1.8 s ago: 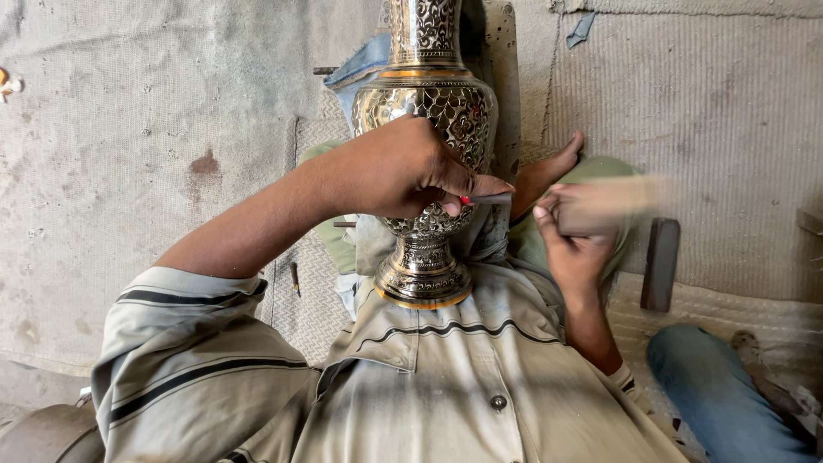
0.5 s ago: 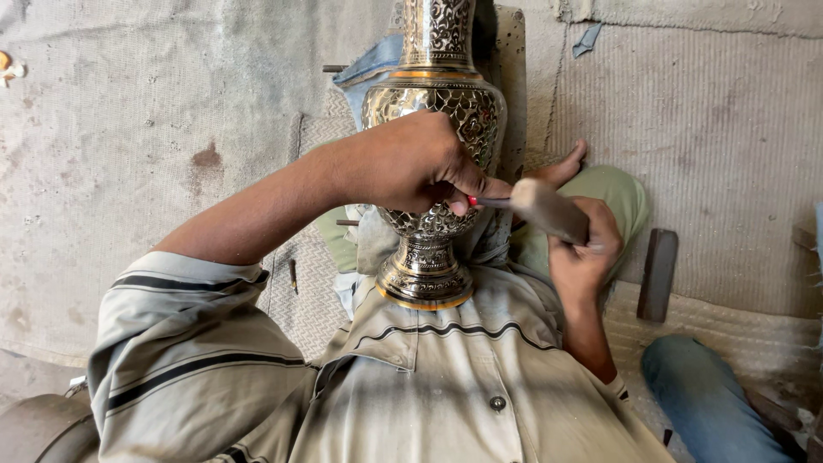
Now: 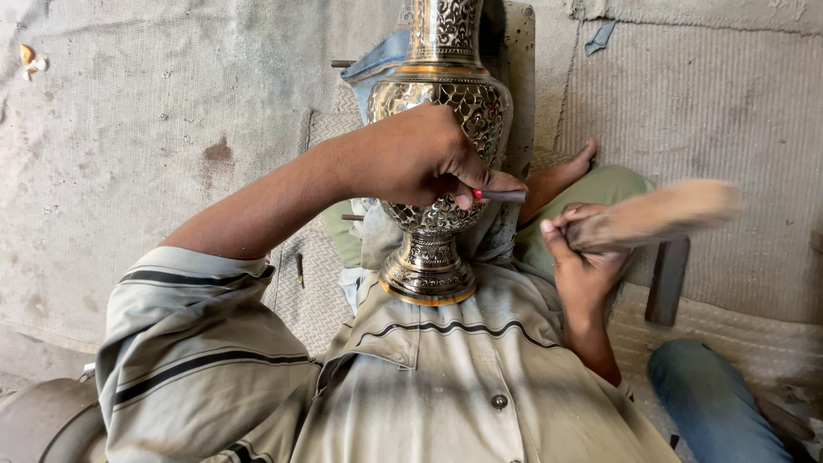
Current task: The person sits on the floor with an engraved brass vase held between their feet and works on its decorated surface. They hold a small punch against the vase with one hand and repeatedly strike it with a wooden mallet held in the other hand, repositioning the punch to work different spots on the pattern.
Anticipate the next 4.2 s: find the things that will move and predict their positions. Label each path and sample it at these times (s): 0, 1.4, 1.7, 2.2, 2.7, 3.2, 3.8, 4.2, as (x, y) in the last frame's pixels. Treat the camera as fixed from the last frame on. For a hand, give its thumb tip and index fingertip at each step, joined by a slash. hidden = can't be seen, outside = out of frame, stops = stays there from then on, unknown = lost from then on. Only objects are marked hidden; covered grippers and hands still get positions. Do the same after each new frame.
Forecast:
wooden mallet stick: (643, 217) (499, 163) (523, 120) (469, 161) (481, 154) (555, 112) (560, 117) (606, 105)
small metal punch with red band: (495, 195) (436, 176) (428, 169) (412, 178) (419, 174) (423, 170) (431, 167) (443, 157)
left hand: (469, 208)/(519, 193) (426, 189)/(465, 141) (404, 186)/(443, 145) (391, 180)/(437, 148) (400, 184)/(432, 163) (390, 181)/(436, 157) (390, 182)/(446, 151) (424, 177)/(461, 133)
right hand: (548, 220)/(563, 212) (539, 172)/(563, 143) (532, 166)/(540, 147) (526, 164)/(542, 146) (529, 157)/(531, 158) (525, 160)/(533, 156) (523, 172)/(538, 157) (528, 156)/(548, 132)

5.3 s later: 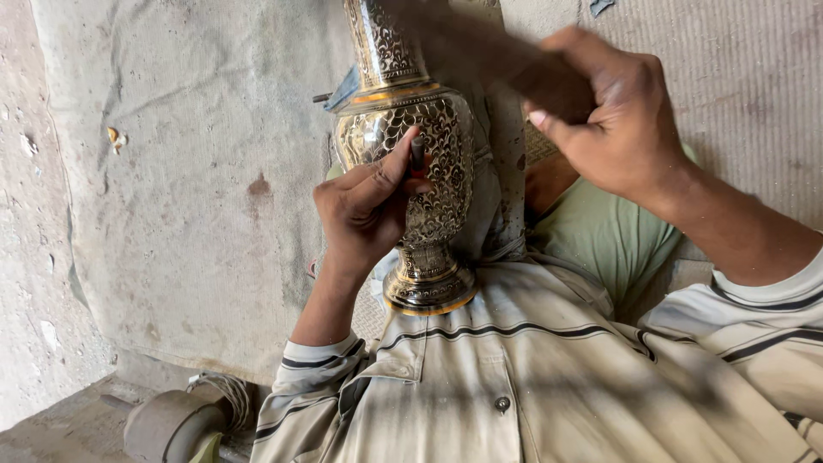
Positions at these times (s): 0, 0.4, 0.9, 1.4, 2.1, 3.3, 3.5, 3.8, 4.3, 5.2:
wooden mallet stick: (502, 58) (473, 87) (500, 81) (478, 122) (490, 93) (479, 53) (460, 88) (479, 23) (427, 114) (431, 123)
small metal punch with red band: (417, 157) (421, 159) (426, 161) (423, 166) (430, 157) (419, 148) (417, 149) (402, 158) (395, 167) (395, 169)
left hand: (408, 180)/(414, 133) (419, 181)/(417, 138) (409, 189)/(423, 141) (418, 183)/(427, 142) (415, 181)/(429, 134) (408, 177)/(416, 124) (402, 177)/(413, 133) (385, 181)/(399, 137) (381, 180)/(391, 136) (377, 185)/(392, 136)
right hand: (548, 105)/(531, 73) (539, 105)/(529, 83) (537, 117)/(547, 93) (551, 115)/(549, 102) (550, 111)/(548, 96) (550, 87)/(522, 47) (522, 84)/(512, 66) (522, 95)/(504, 67) (513, 104)/(504, 74) (516, 105)/(506, 84)

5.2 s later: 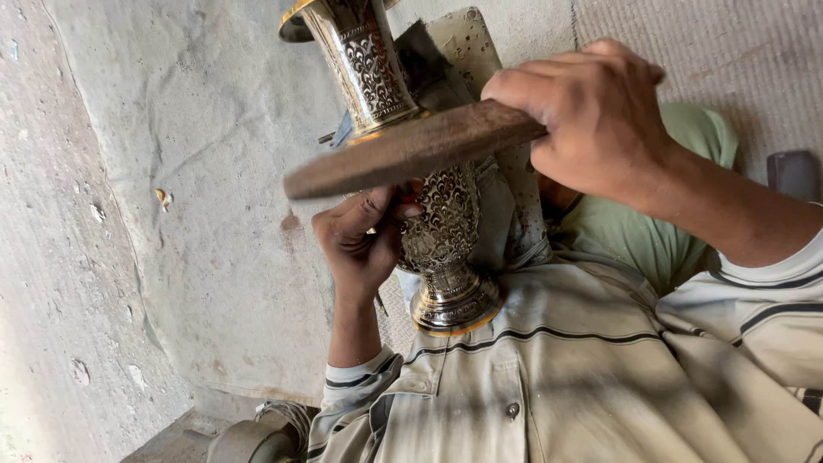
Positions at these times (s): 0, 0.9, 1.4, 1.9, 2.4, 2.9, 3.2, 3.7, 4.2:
wooden mallet stick: (431, 144) (493, 49) (468, 113) (402, 85) (396, 71) (409, 126) (380, 99) (349, 35) (405, 122)
small metal punch with red band: (405, 193) (403, 178) (401, 171) (387, 174) (386, 177) (383, 181) (377, 181) (372, 179) (379, 174)
left hand: (392, 209)/(396, 164) (400, 200)/(391, 154) (404, 189)/(387, 152) (395, 191)/(375, 155) (391, 196)/(372, 161) (385, 197)/(368, 160) (380, 202)/(363, 162) (378, 201)/(360, 163) (378, 197)/(363, 156)
right hand: (513, 110)/(498, 94) (507, 100)/(499, 77) (552, 102)/(521, 86) (508, 84)/(467, 52) (481, 97)/(464, 66) (506, 96)/(473, 85) (491, 103)/(467, 74) (480, 106)/(456, 72) (495, 104)/(469, 70)

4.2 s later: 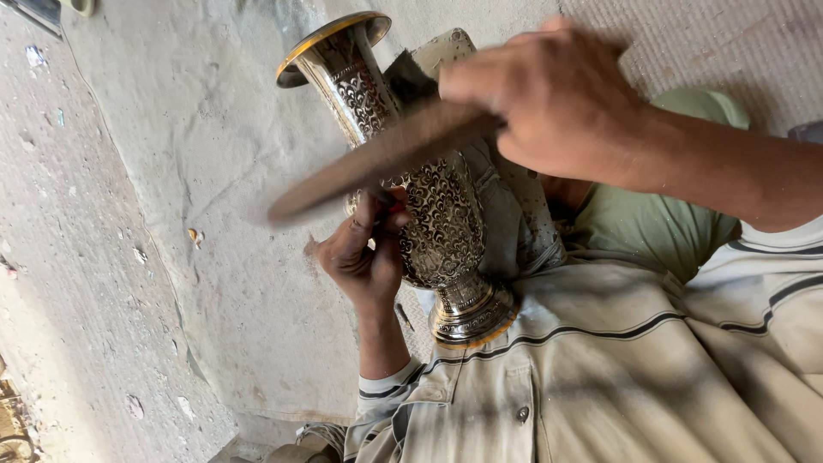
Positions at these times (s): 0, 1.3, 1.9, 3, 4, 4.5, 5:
wooden mallet stick: (405, 144) (394, 125) (397, 143) (398, 143) (423, 108) (443, 99) (443, 38)
small metal punch with red band: (387, 195) (384, 188) (386, 194) (387, 194) (386, 174) (396, 178) (394, 179)
left hand: (388, 217)/(368, 181) (391, 204)/(372, 173) (390, 205)/(367, 169) (393, 204)/(370, 171) (390, 196)/(374, 159) (408, 197)/(389, 156) (402, 198)/(387, 158)
right hand: (489, 116)/(459, 88) (470, 96)/(441, 79) (479, 103)/(439, 83) (479, 115)/(454, 84) (528, 76)/(495, 75) (510, 96)/(487, 81) (501, 104)/(485, 82)

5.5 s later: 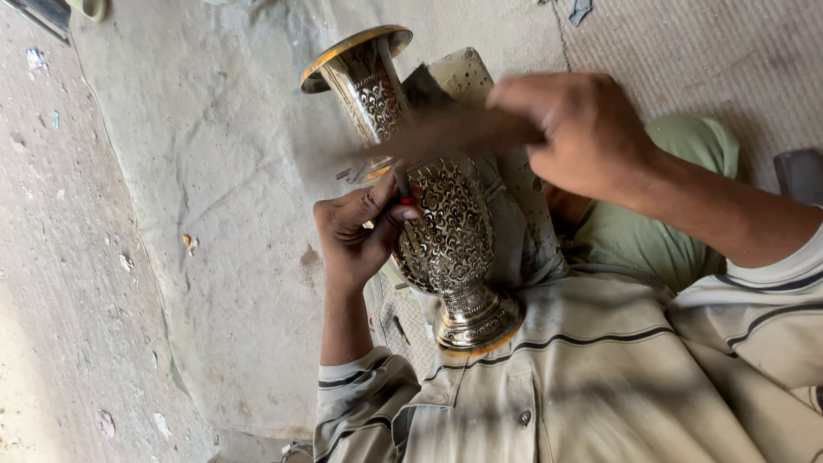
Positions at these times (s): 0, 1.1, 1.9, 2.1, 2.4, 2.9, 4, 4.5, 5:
wooden mallet stick: (450, 135) (451, 149) (485, 49) (468, 110) (481, 137) (452, 133) (480, 138) (539, 90) (504, 148)
small metal punch with red band: (404, 189) (405, 195) (404, 184) (395, 165) (404, 177) (404, 185) stops
left hand: (411, 205)/(397, 170) (412, 210)/(406, 180) (408, 202)/(398, 162) (411, 190)/(390, 145) (415, 203)/(406, 152) (416, 205)/(404, 154) (412, 209)/(409, 166) (412, 209)/(414, 170) (411, 207)/(411, 163)
right hand: (504, 130)/(507, 120) (530, 138)/(516, 121) (522, 118)/(507, 86) (563, 118)/(531, 99) (548, 132)/(526, 112) (529, 118)/(525, 96) (546, 138)/(541, 122) (562, 150)/(565, 128) (568, 146)/(562, 130)

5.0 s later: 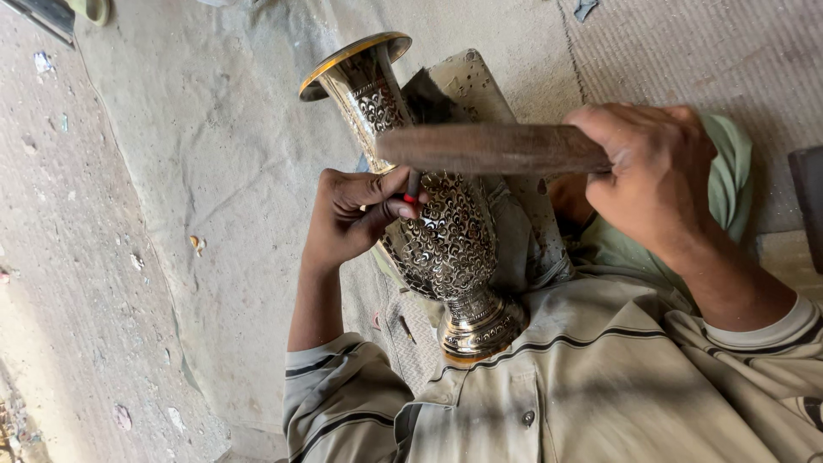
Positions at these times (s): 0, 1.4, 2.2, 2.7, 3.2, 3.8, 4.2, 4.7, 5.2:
wooden mallet stick: (508, 149) (527, 58) (493, 120) (552, 70) (499, 147) (595, 58) (496, 137) (537, 54) (490, 130)
small metal punch with red band: (413, 186) (413, 172) (413, 175) (414, 177) (415, 178) (417, 164) (420, 171) (418, 163) (420, 164)
left hand: (414, 211)/(414, 168) (418, 200)/(414, 153) (412, 203)/(415, 157) (411, 203)/(418, 161) (411, 202)/(421, 159) (417, 196)/(420, 149) (416, 199)/(422, 160) (419, 192)/(423, 146) (417, 193)/(424, 150)
right hand: (573, 146)/(567, 131) (540, 135)/(543, 115) (542, 145)/(538, 129) (550, 163)/(547, 146) (552, 157)/(556, 133) (546, 139)/(557, 120) (561, 163)/(545, 138) (532, 144)/(526, 121) (543, 156)/(535, 136)

